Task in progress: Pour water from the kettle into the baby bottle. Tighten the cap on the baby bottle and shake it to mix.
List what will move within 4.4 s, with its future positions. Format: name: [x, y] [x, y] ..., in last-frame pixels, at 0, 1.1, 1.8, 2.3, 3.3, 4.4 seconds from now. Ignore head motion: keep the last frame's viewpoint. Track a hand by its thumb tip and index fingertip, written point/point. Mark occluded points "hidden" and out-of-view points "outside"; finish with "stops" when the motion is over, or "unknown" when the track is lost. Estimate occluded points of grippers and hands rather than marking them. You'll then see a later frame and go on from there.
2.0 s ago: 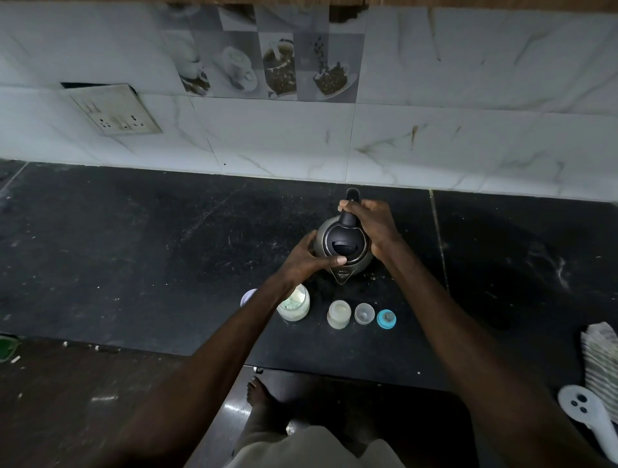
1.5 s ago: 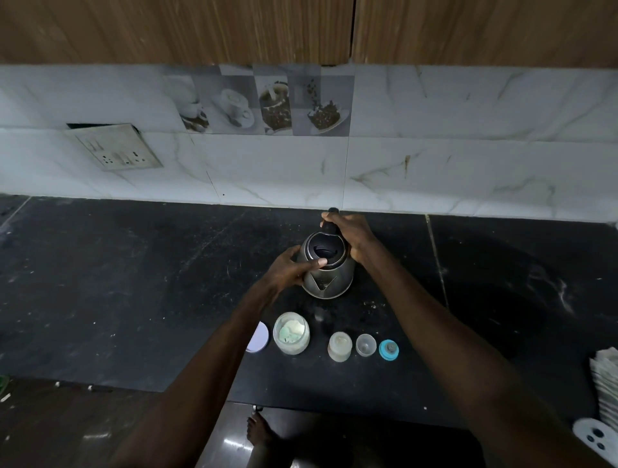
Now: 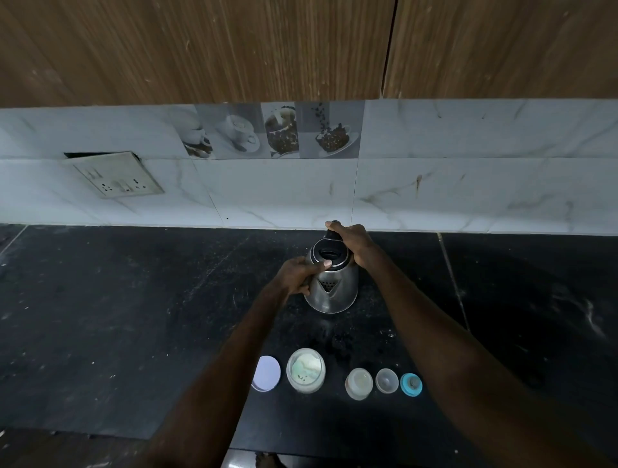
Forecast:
blue screw ring with nipple: [411, 384] [411, 384] [408, 386] [378, 369] [363, 376] [365, 380]
left hand: [335, 262]/[322, 270] [363, 406]/[365, 352] [363, 394]/[356, 357] [368, 388]/[359, 375] [372, 395]/[366, 375] [376, 389]/[363, 373]
right hand: [326, 225]/[331, 239] [414, 376]/[404, 363] [415, 409]/[404, 380] [383, 380]/[375, 354] [359, 385]/[366, 361] [368, 388]/[365, 362]

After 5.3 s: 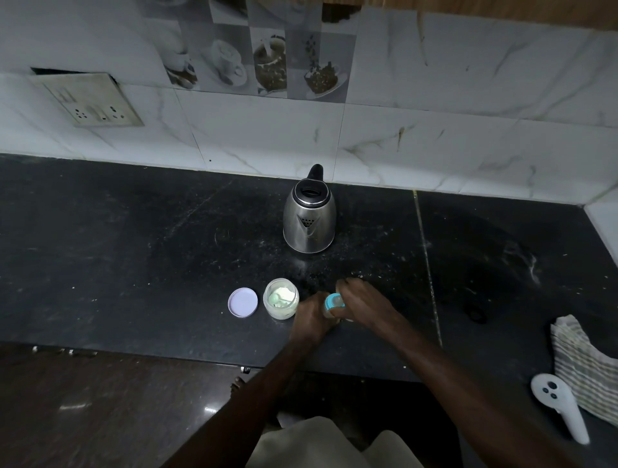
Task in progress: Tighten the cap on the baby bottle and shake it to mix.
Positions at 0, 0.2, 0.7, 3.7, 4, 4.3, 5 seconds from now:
clear plastic bottle cap: [352, 310] [352, 310] [352, 310] [352, 310] [352, 310] [351, 312] [344, 283]
right hand: [332, 311]/[342, 292] [337, 312]/[330, 294] [331, 308]/[343, 292] [333, 298]/[337, 295] [344, 312]/[354, 283] [352, 333]/[348, 299] [342, 296]/[342, 270]

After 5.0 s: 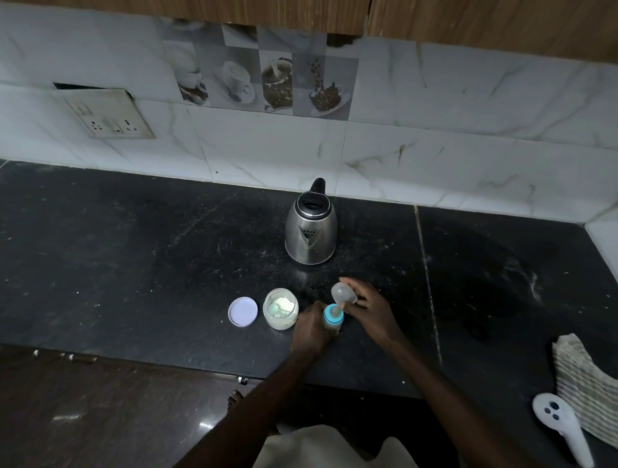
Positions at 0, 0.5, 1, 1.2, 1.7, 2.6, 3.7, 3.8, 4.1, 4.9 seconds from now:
blue screw ring with nipple: [333, 315] [333, 315] [332, 320] [332, 319] [331, 320] [329, 317] [331, 320] [332, 320] [334, 319] [347, 298]
clear plastic bottle cap: [343, 294] [351, 293] [335, 311] [334, 311] [333, 311] [330, 310] [335, 311] [334, 311] [335, 308] [352, 285]
right hand: [341, 307]/[342, 281] [348, 306]/[358, 284] [341, 325]/[334, 283] [339, 324]/[328, 294] [337, 325]/[338, 303] [326, 316]/[340, 304] [342, 329]/[356, 327] [342, 334]/[359, 325] [349, 340]/[357, 298] [332, 322]/[361, 271]

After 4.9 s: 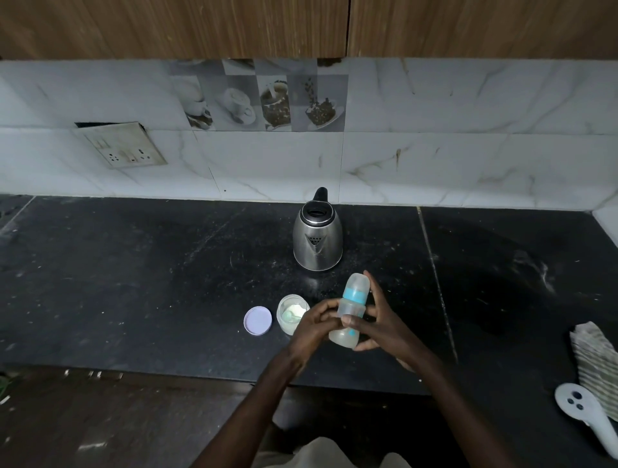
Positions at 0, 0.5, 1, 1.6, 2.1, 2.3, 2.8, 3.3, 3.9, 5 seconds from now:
clear baby bottle: [349, 323] [344, 311] [357, 293] [343, 295] [358, 277] [381, 257] [345, 285] [338, 297] [344, 297] [346, 307]
blue screw ring with nipple: [354, 296] [355, 286] [370, 268] [358, 273] [378, 259] [413, 244] [359, 265] [353, 274] [358, 277] [358, 282]
clear plastic bottle cap: [358, 284] [361, 274] [378, 253] [367, 258] [392, 245] [433, 236] [370, 250] [363, 258] [369, 262] [367, 266]
left hand: [349, 322]/[346, 306] [340, 309]/[350, 295] [303, 318]/[318, 297] [302, 282]/[324, 282] [307, 277]/[331, 279] [306, 274]/[331, 274] [303, 277]/[326, 278] [303, 277]/[326, 280] [312, 274]/[338, 280] [313, 276]/[340, 284]
right hand: [342, 320]/[366, 270] [336, 305]/[374, 259] [353, 291]/[387, 241] [337, 298]/[379, 245] [350, 279]/[405, 232] [373, 261]/[438, 231] [337, 287]/[382, 237] [334, 293]/[380, 244] [338, 298]/[382, 249] [342, 303]/[382, 251]

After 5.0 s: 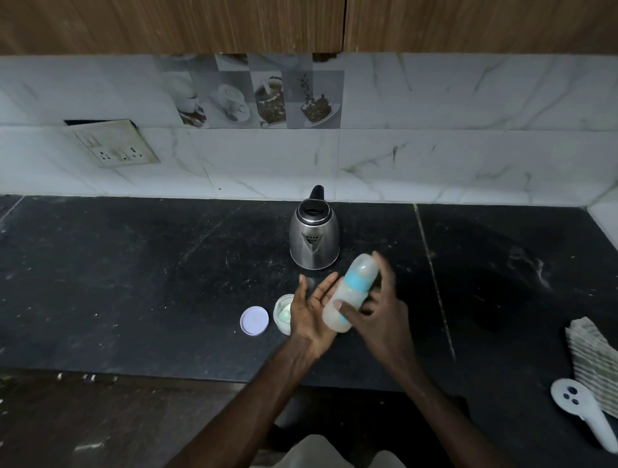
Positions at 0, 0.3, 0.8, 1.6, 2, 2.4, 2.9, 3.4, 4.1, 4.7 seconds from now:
clear baby bottle: [344, 308] [344, 310] [369, 283] [355, 302] [357, 303] [408, 244] [360, 276] [350, 291] [328, 308] [350, 293]
blue screw ring with nipple: [356, 282] [357, 285] [402, 268] [378, 281] [380, 281] [454, 224] [386, 259] [378, 274] [345, 285] [376, 275]
clear plastic bottle cap: [365, 266] [366, 269] [422, 260] [390, 269] [394, 269] [484, 213] [404, 246] [396, 262] [358, 269] [392, 263]
right hand: [340, 304]/[381, 251] [339, 305]/[382, 254] [366, 283]/[429, 249] [353, 299]/[401, 258] [354, 302]/[399, 261] [403, 246]/[489, 199] [352, 276]/[412, 233] [345, 288]/[407, 251] [328, 297]/[377, 253] [350, 290]/[403, 252]

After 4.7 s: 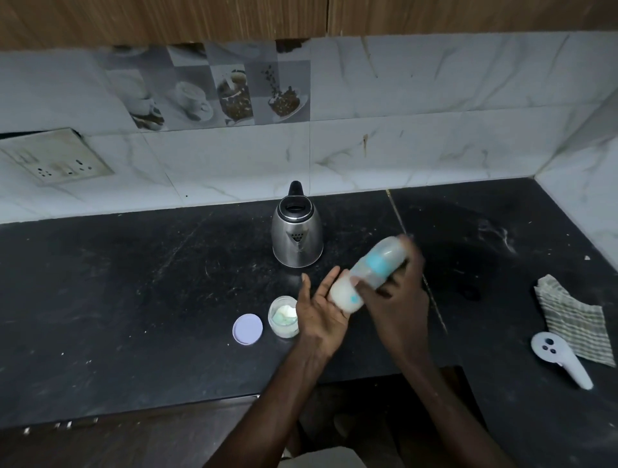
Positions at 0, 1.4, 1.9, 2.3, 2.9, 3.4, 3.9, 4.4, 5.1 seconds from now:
clear baby bottle: [354, 287] [328, 304] [352, 288] [382, 261] [349, 291] [373, 274] [352, 283] [338, 298] [342, 296]
blue screw ring with nipple: [378, 264] [346, 281] [367, 264] [420, 250] [369, 270] [408, 263] [381, 263] [358, 276] [368, 277]
clear plastic bottle cap: [392, 250] [356, 268] [379, 248] [442, 243] [383, 255] [428, 256] [399, 251] [371, 263] [383, 265]
left hand: [312, 275]/[340, 277] [302, 273]/[329, 273] [305, 271]/[333, 273] [307, 275]/[334, 275] [306, 272]/[334, 274] [302, 274]/[331, 276] [297, 277]/[324, 278] [293, 282]/[322, 282] [295, 276]/[323, 277]
right hand: [353, 283]/[402, 237] [321, 306]/[364, 256] [348, 289]/[393, 233] [371, 273]/[437, 236] [346, 292]/[398, 240] [365, 279]/[429, 244] [351, 286]/[411, 243] [335, 295]/[389, 250] [339, 290]/[397, 252]

